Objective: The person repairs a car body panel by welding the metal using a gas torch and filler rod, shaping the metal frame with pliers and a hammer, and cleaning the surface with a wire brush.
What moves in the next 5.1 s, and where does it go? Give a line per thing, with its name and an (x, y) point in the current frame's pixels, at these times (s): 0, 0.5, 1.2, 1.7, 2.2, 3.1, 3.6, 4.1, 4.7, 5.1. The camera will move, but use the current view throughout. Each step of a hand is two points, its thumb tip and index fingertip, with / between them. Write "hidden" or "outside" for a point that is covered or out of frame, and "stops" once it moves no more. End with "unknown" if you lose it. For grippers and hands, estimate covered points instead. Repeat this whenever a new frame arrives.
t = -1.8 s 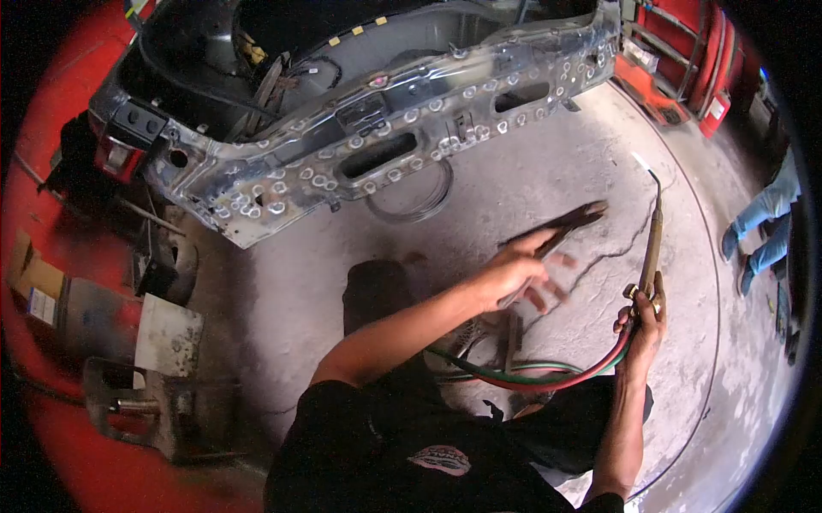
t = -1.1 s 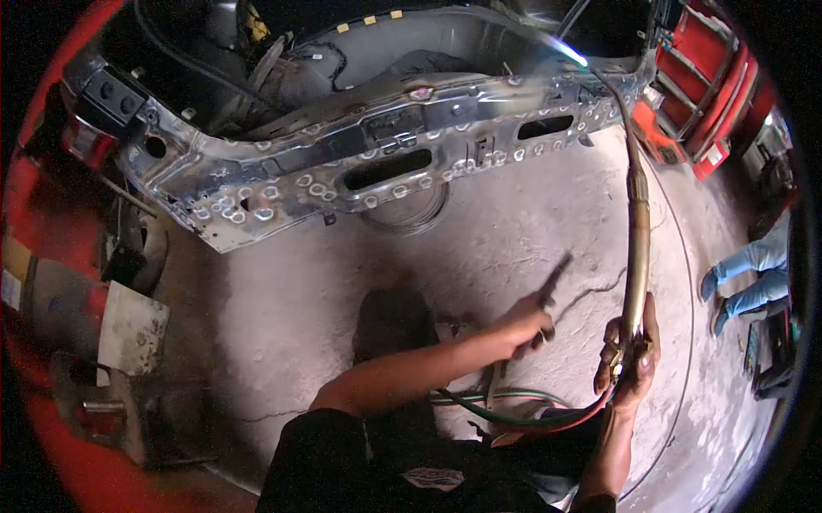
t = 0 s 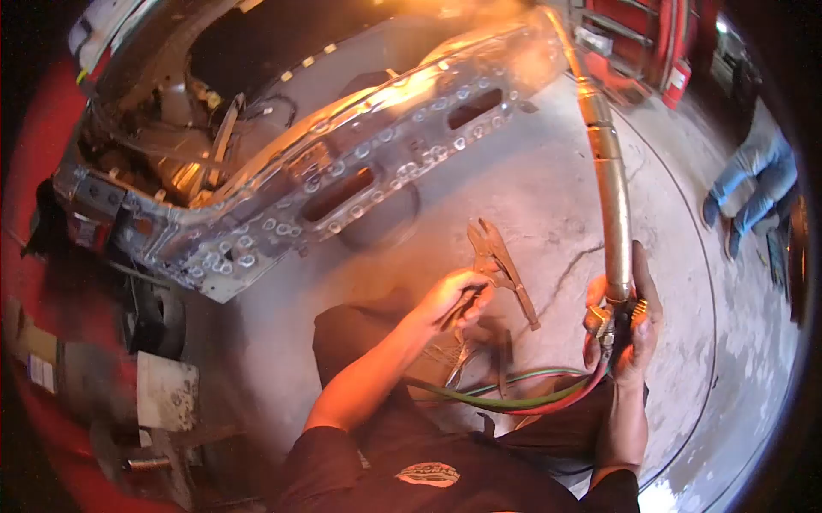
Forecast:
brass gas welding torch: (608, 160) (646, 192) (675, 221) (667, 222) (678, 228) (615, 204) (605, 200) (564, 209) (551, 209) (552, 213)
locking pliers: (491, 267) (523, 317) (529, 260) (548, 260) (500, 192) (521, 222) (531, 237) (601, 236) (588, 221) (602, 211)
left hand: (481, 278)/(496, 272) (515, 329)/(518, 327) (529, 302)/(539, 260) (527, 284)/(555, 260) (495, 253)/(488, 189) (534, 301)/(529, 251) (511, 246)/(499, 215) (562, 259)/(566, 251) (557, 272)/(564, 256) (553, 292)/(569, 255)
right hand: (649, 315)/(627, 241) (679, 337)/(654, 260) (692, 337)/(671, 269) (695, 311)/(659, 263) (694, 315)/(667, 260) (603, 337)/(615, 274) (592, 345)/(614, 278) (560, 344)/(593, 279) (609, 334)/(645, 286) (601, 285)/(582, 242)

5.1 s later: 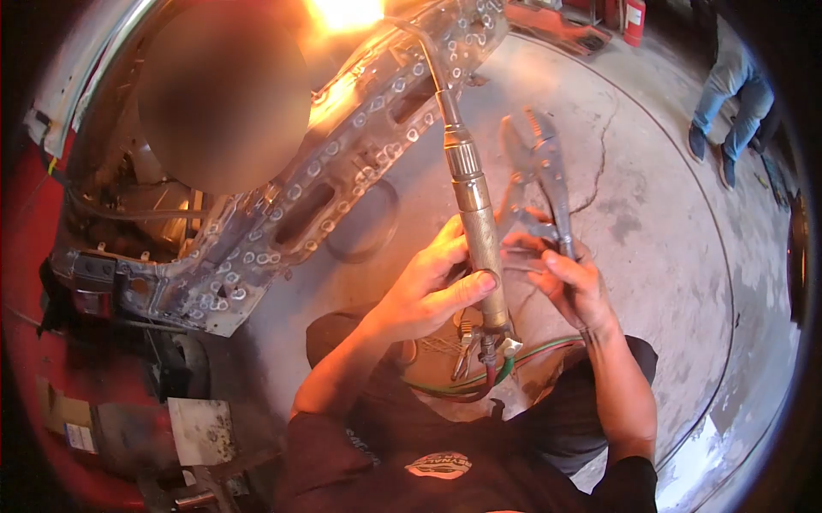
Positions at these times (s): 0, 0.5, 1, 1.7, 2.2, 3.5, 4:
brass gas welding torch: (470, 192) (456, 196) (342, 168) (370, 180) (407, 174) (343, 169) (337, 177)
locking pliers: (539, 173) (528, 169) (472, 71) (429, 40) (432, 40) (384, 26) (382, 29)
left hand: (486, 278)/(503, 233) (477, 269)/(486, 218) (386, 225)/(396, 196) (408, 248)/(420, 227) (436, 239)/(445, 225) (366, 238)/(377, 224) (361, 245)/(372, 231)
right hand: (550, 257)/(530, 212) (550, 238)/(513, 190) (479, 119)/(463, 91) (447, 47)/(446, 65) (440, 50)/(443, 59) outside outside

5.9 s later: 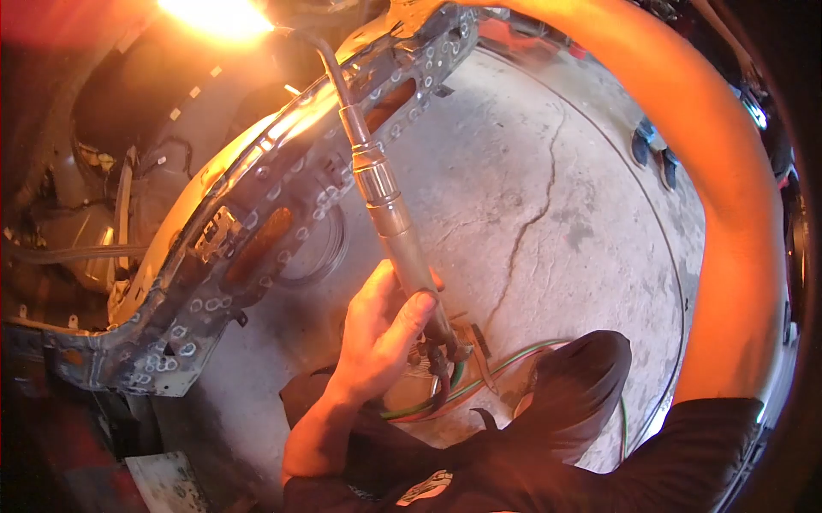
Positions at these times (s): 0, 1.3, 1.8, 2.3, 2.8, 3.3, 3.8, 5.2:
brass gas welding torch: (384, 203) (606, 294) (612, 262) (602, 279) (600, 285) (524, 224) (459, 188) (430, 185)
locking pliers: (411, 13) hidden (495, 61) (495, 61) hidden hidden hidden hidden
thin filler wire with bundled end: hidden hidden (420, 352) (451, 337) (424, 371) (335, 346) (333, 227) (325, 222)
left hand: (435, 295)/(434, 283) (430, 349)/(416, 348) (440, 356)/(429, 355) (456, 316)/(454, 320) (421, 356)/(432, 321) (345, 330)/(336, 292) (339, 239)/(332, 217) (334, 241)/(319, 226)
right hand: outside (597, 359)/(592, 327) (607, 362)/(593, 335) (622, 370)/(606, 328) (637, 396)/(598, 325) (586, 320)/(528, 252) (527, 257)/(466, 231) (491, 249)/(433, 231)

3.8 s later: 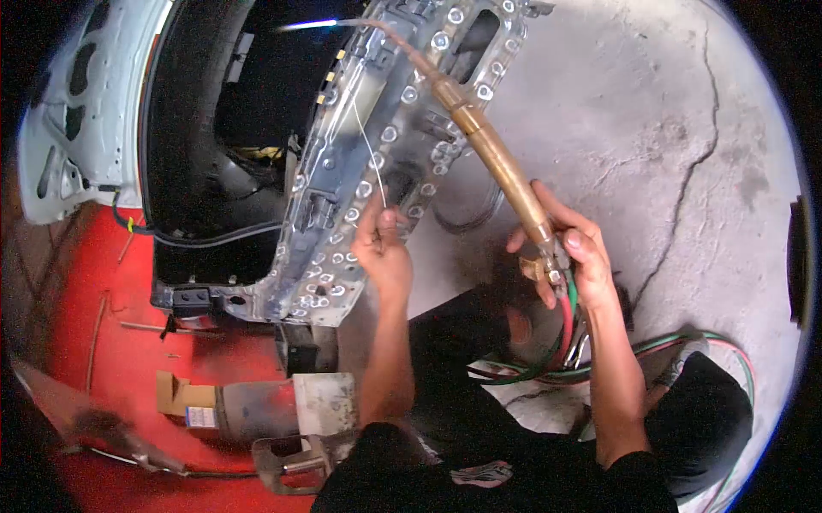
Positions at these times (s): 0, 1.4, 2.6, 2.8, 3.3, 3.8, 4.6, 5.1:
brass gas welding torch: (482, 139) (472, 137) (451, 140) stops
right hand: (577, 227)/(529, 185) (550, 211)/(504, 185) (526, 207)/(487, 186) (525, 208)/(487, 186) (523, 211)/(485, 189) (527, 207)/(487, 188) stops

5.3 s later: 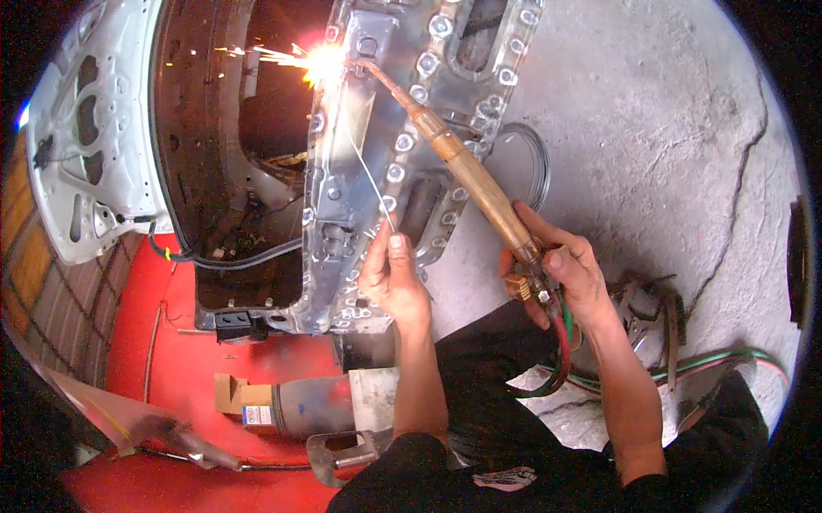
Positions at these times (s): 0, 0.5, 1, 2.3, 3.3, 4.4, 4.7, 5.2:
brass gas welding torch: (457, 159) (488, 159) (484, 155) (465, 156) (666, 252) (650, 155) (660, 138) (713, 113)
thin filler wire with bundled end: (390, 221) (396, 221) (397, 218) (393, 214) (599, 264) hidden hidden hidden
wooden-handled wire brush: (674, 331) (674, 331) (674, 331) (674, 331) hidden (634, 302) (221, 190) (260, 127)
left hand: (396, 235)/(387, 218) (403, 238)/(392, 219) (400, 234)/(389, 215) (398, 230)/(387, 211) (601, 269)/(601, 262) (616, 330)/(616, 321) (266, 214)/(257, 191) (267, 151)/(262, 130)
right hand: (560, 250)/(515, 212) (611, 270)/(541, 219) (589, 257)/(536, 212) (557, 252)/(520, 209) (699, 293)/(666, 210) (735, 375)/(717, 244) (740, 389)/(725, 245) (770, 356)/(755, 220)

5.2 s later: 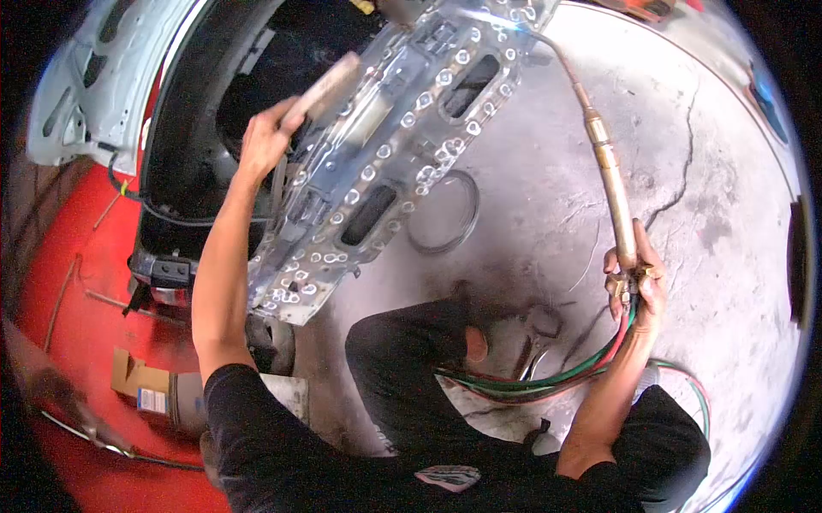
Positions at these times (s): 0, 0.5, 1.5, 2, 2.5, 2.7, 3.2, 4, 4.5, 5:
brass gas welding torch: (604, 156) (633, 146) (639, 152) (650, 156) (644, 156) (652, 156) (649, 229) (646, 166) (539, 176) (483, 171)
thin filler wire with bundled end: hidden hidden hidden hidden hidden hidden (585, 273) (561, 235) (460, 203) (405, 187)
wooden-handled wire brush: (321, 90) (352, 55) (376, 84) (355, 113) (384, 79) (455, 193) (523, 249) (523, 242) (523, 242) hidden
left hand: (300, 112)/(299, 96) (325, 88)/(324, 71) (342, 158)/(358, 107) (330, 169)/(348, 119) (357, 142)/(373, 97) (429, 230)/(438, 195) (526, 275)/(524, 260) (558, 263)/(557, 264) (429, 230)/(433, 228) (385, 208)/(384, 200)
right hand: (650, 278)/(631, 219) (666, 268)/(647, 213) (663, 257)/(643, 207) (673, 267)/(653, 209) (669, 270)/(649, 210) (671, 267)/(655, 209) (663, 245)/(660, 209) (663, 253)/(650, 218) (603, 267)/(570, 221) (537, 243)/(507, 212)

